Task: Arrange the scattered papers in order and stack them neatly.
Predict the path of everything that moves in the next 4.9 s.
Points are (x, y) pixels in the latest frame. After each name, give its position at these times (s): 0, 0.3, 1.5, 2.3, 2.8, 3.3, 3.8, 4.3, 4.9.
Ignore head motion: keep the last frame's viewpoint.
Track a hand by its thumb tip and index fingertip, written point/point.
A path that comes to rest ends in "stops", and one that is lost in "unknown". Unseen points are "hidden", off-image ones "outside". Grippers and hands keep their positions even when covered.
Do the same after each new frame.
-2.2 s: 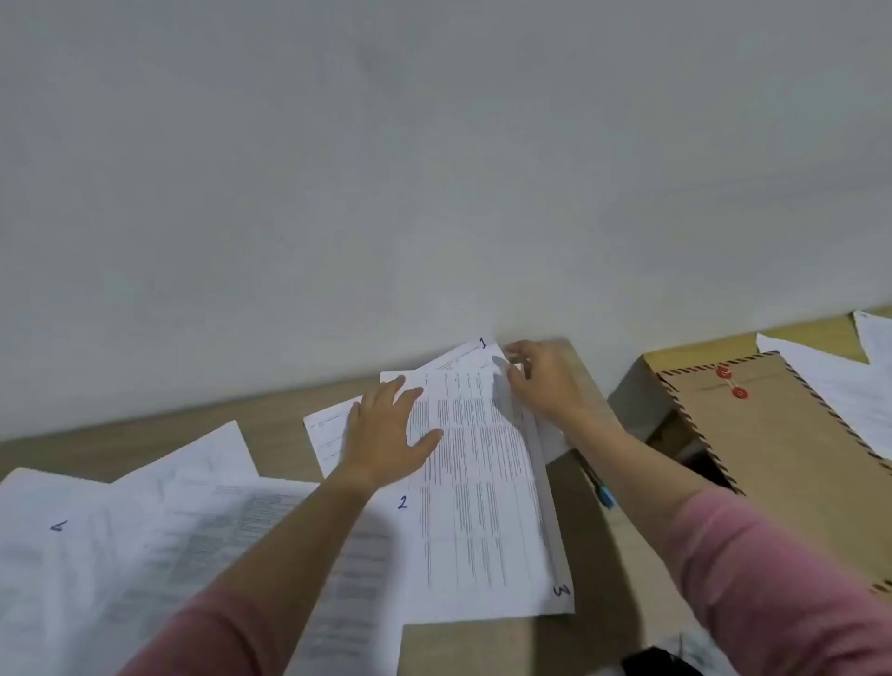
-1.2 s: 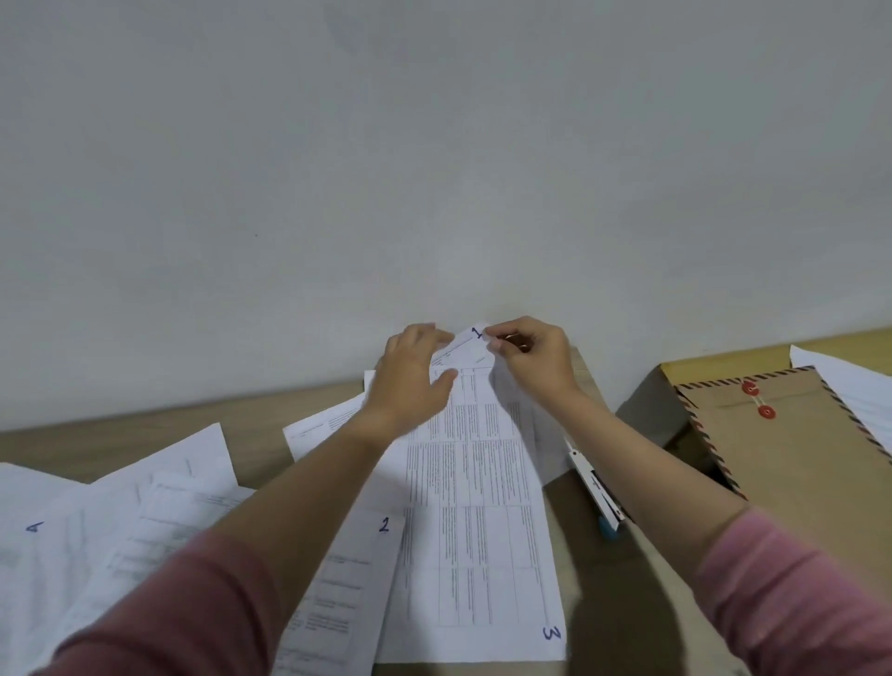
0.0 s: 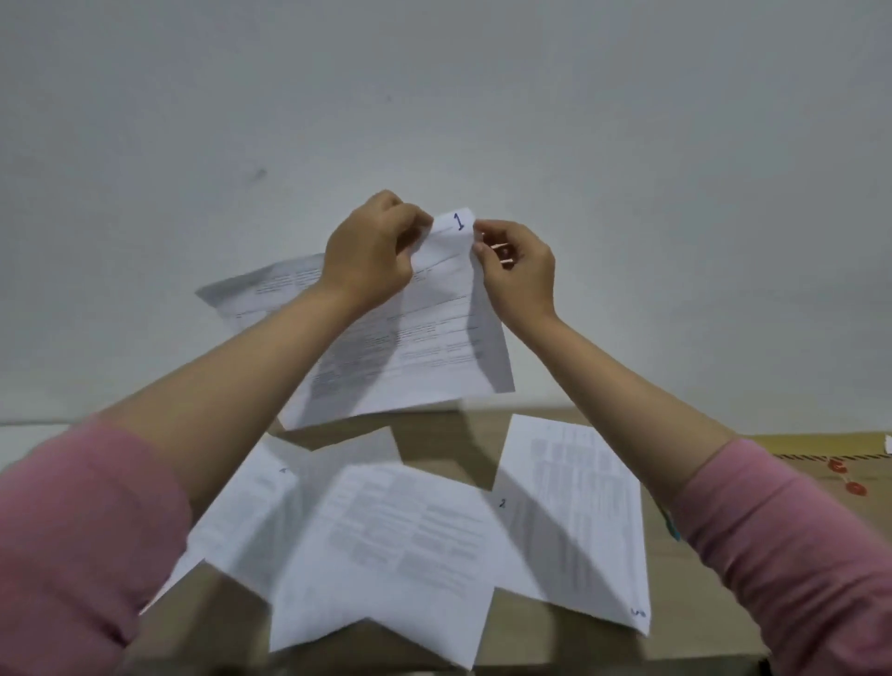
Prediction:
printed sheet numbered 1: (383, 334) (273, 500) (358, 559) (404, 557) (413, 568) (417, 572) (415, 582) (447, 571) (500, 534)
printed sheet numbered 3: (574, 513) (574, 513) (574, 513) (574, 513) (574, 513) (574, 513) (542, 483) (584, 523) (489, 485)
left hand: (412, 235)/(421, 227) (326, 351)/(338, 345) (422, 468)/(435, 466) (466, 474)/(475, 464) (471, 468)/(486, 462) (478, 481)/(493, 472) (477, 489)/(493, 482) (510, 485)/(526, 482) (552, 463)/(569, 460)
right hand: (482, 248)/(476, 231) (396, 369)/(389, 355) (477, 489)/(486, 467) (499, 493)/(518, 471) (510, 490)/(526, 468) (581, 542)/(604, 538) (609, 573)/(619, 569) (621, 527)/(632, 506) (607, 481)/(604, 463)

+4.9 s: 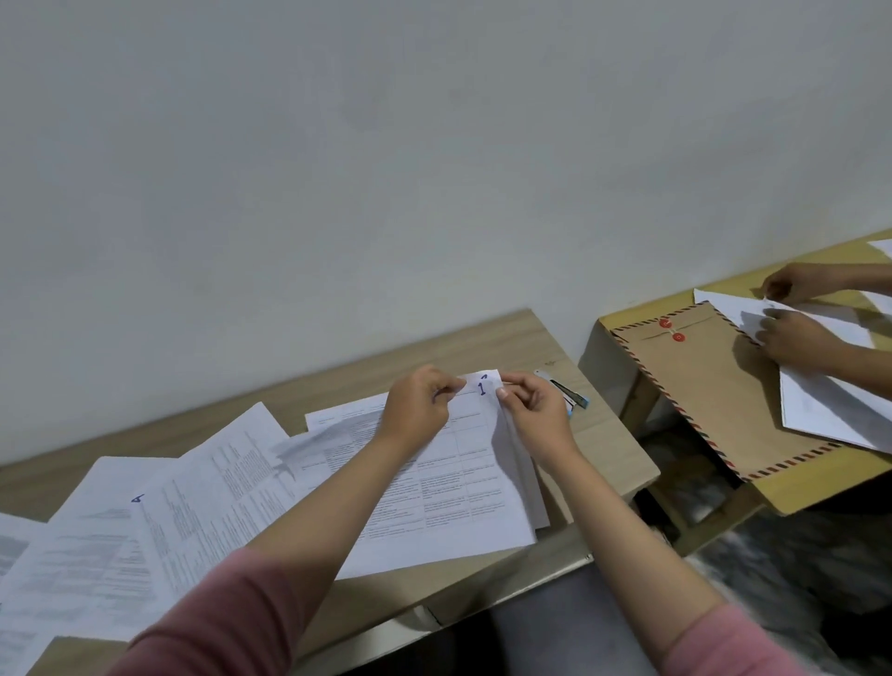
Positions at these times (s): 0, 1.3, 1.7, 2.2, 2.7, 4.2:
printed sheet numbered 1: (411, 477) (440, 454) (429, 422) (257, 396) (77, 656) (150, 606)
printed sheet numbered 4: (223, 502) (223, 502) (223, 502) (223, 502) (223, 502) (273, 502)
left hand: (446, 392)/(461, 384) (467, 358)/(480, 349) (451, 316)/(464, 298) (178, 251)/(181, 215) (12, 522)/(13, 495) (82, 491)/(84, 464)
right hand: (499, 393)/(494, 377) (512, 369)/(509, 347) (498, 322)/(497, 298) (269, 213)/(237, 171) (72, 481)/(54, 457) (150, 416)/(142, 405)

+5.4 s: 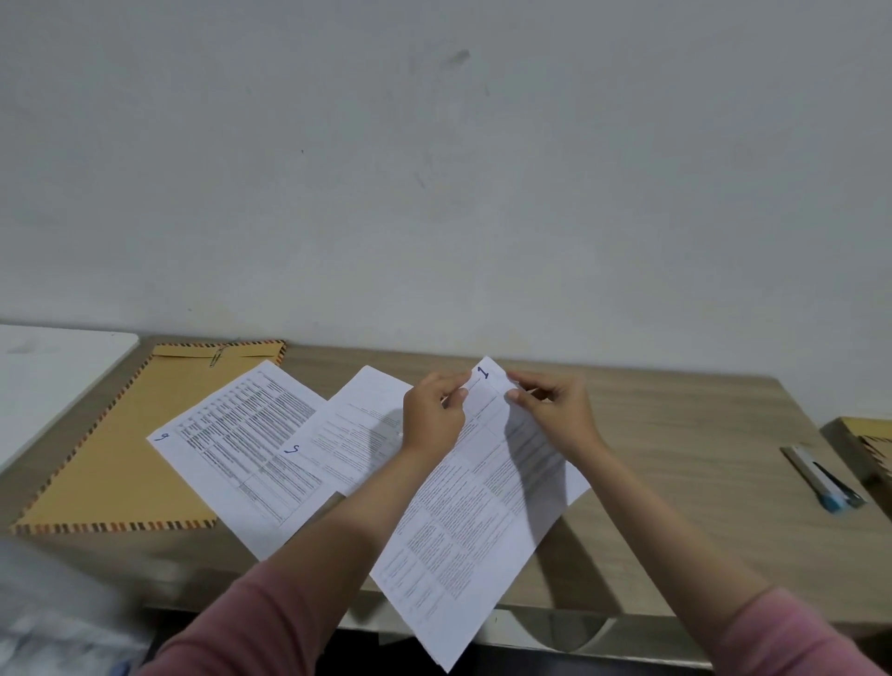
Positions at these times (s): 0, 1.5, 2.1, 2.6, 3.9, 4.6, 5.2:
printed sheet numbered 1: (474, 502) (312, 594) (339, 554) (383, 457) (310, 501) (216, 562) (251, 522)
printed sheet numbered 5: (355, 432) (400, 478) (415, 455) (444, 408) hidden hidden hidden
printed sheet numbered 6: (244, 453) (244, 453) (244, 453) (244, 453) (244, 453) (323, 424) (320, 406)
left hand: (458, 391)/(466, 373) (262, 487)/(263, 476) (294, 446)/(296, 436) (349, 347)/(351, 331) (262, 372)/(272, 359) (164, 463)/(167, 452) (194, 422)/(199, 409)
right hand: (509, 395)/(508, 373) (329, 439)/(312, 422) (364, 365)/(347, 373) (402, 319)/(395, 307) (311, 367)/(307, 350) (228, 420)/(217, 386) (251, 372)/(248, 363)

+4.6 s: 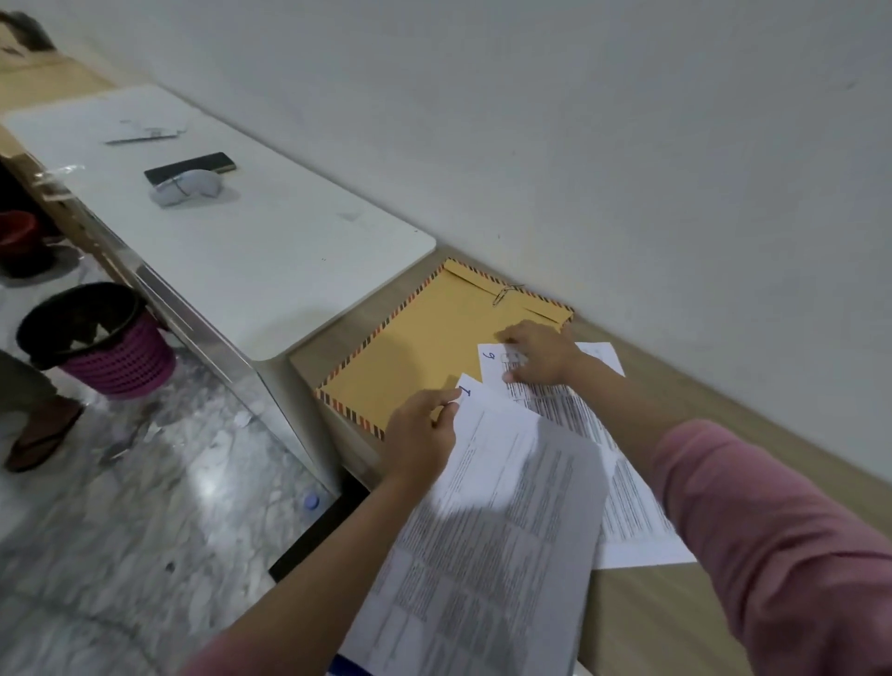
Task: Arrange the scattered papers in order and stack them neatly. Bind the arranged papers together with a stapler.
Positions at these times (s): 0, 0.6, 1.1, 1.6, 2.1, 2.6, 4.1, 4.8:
printed sheet numbered 1: (474, 544) (527, 533) (721, 554) (816, 615) (816, 610) (837, 622) outside outside
printed sheet numbered 6: (592, 432) (631, 432) (750, 325) hidden hidden hidden hidden hidden
left hand: (454, 407)/(459, 396) (505, 387)/(510, 372) (712, 376)/(744, 359) (827, 410)/(866, 390) (852, 433)/outside outside outside outside
right hand: (504, 378)/(500, 333) (572, 353)/(576, 343) (831, 368)/(837, 351) outside outside outside outside outside

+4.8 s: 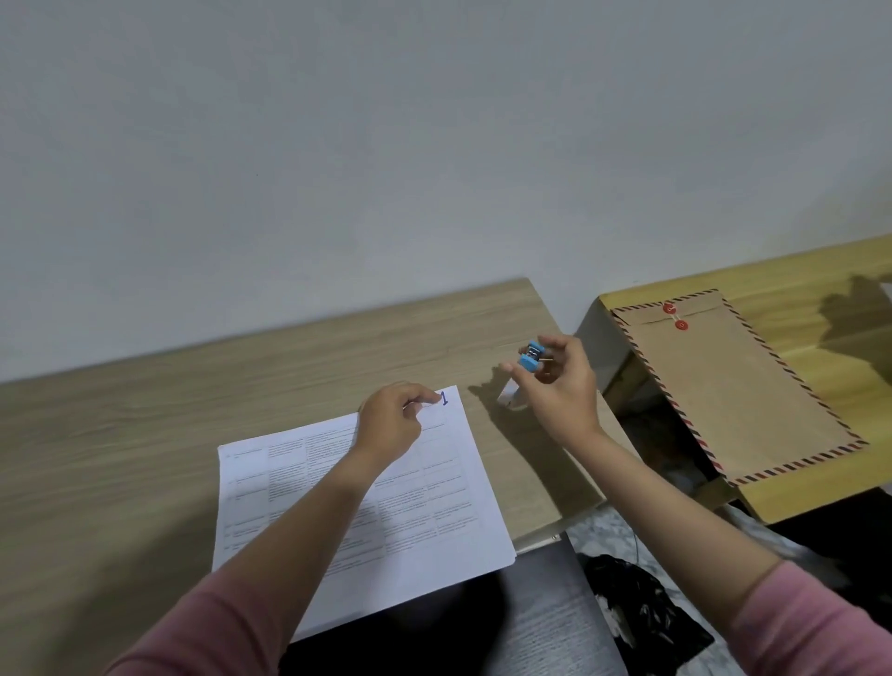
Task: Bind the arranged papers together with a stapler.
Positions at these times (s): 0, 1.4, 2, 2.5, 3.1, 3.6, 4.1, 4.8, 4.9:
blue and white stapler: (523, 374) (475, 406) (473, 405) (471, 404) (463, 405) (487, 410) (548, 422) stops
left hand: (412, 407)/(438, 400) (434, 400)/(455, 386) (438, 398)/(466, 386) (440, 400)/(460, 394) (436, 398)/(446, 395) (424, 400)/(434, 392) (421, 393)/(441, 391) (237, 487)/(235, 452) (120, 514)/(133, 475)
right hand: (506, 363)/(535, 339) (467, 433)/(467, 404) (465, 429)/(470, 402) (461, 428)/(465, 403) (454, 426)/(465, 402) (471, 434)/(483, 397) (481, 416)/(499, 378) (361, 433)/(360, 396) (252, 456)/(254, 415)

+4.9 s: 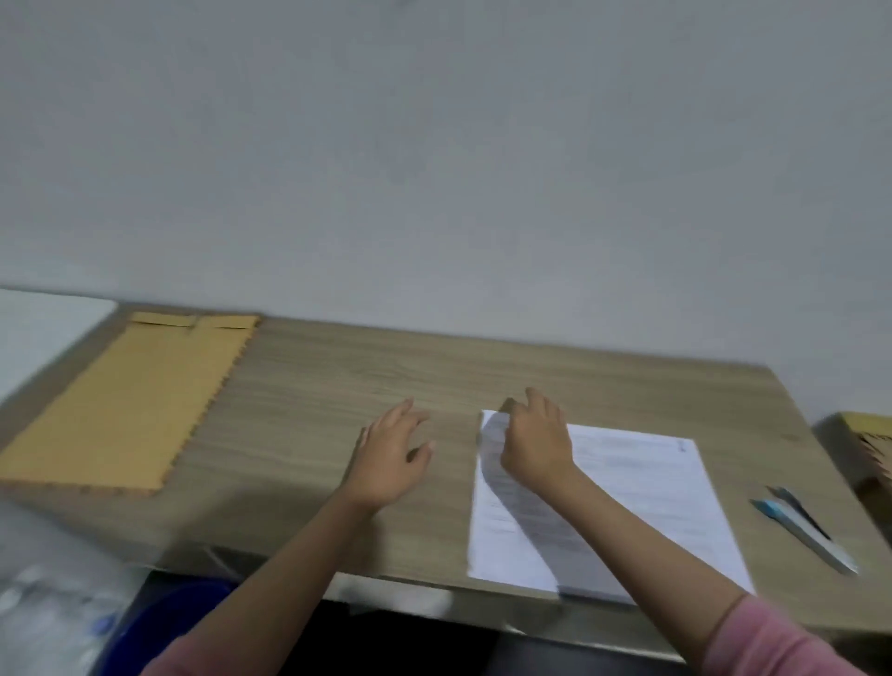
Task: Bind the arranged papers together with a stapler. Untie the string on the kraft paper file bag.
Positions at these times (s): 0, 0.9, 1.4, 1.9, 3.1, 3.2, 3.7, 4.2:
yellow kraft string-tie envelope: (132, 399) (196, 433) (282, 503) (307, 510) (311, 502) (300, 509) (294, 505) (316, 520)
left hand: (432, 442)/(428, 418) (194, 429)/(205, 413) (277, 511)/(294, 435) (332, 440)/(329, 389) (334, 438)/(329, 386) (331, 442)/(331, 389) (327, 463)/(328, 407) (334, 460)/(330, 391)
right hand: (517, 439)/(519, 406) (232, 460)/(261, 448) (358, 438)/(365, 432) (366, 388)/(374, 390) (396, 408)/(385, 414) (418, 397)/(407, 404) (352, 352)/(342, 356) (393, 401)/(384, 405)

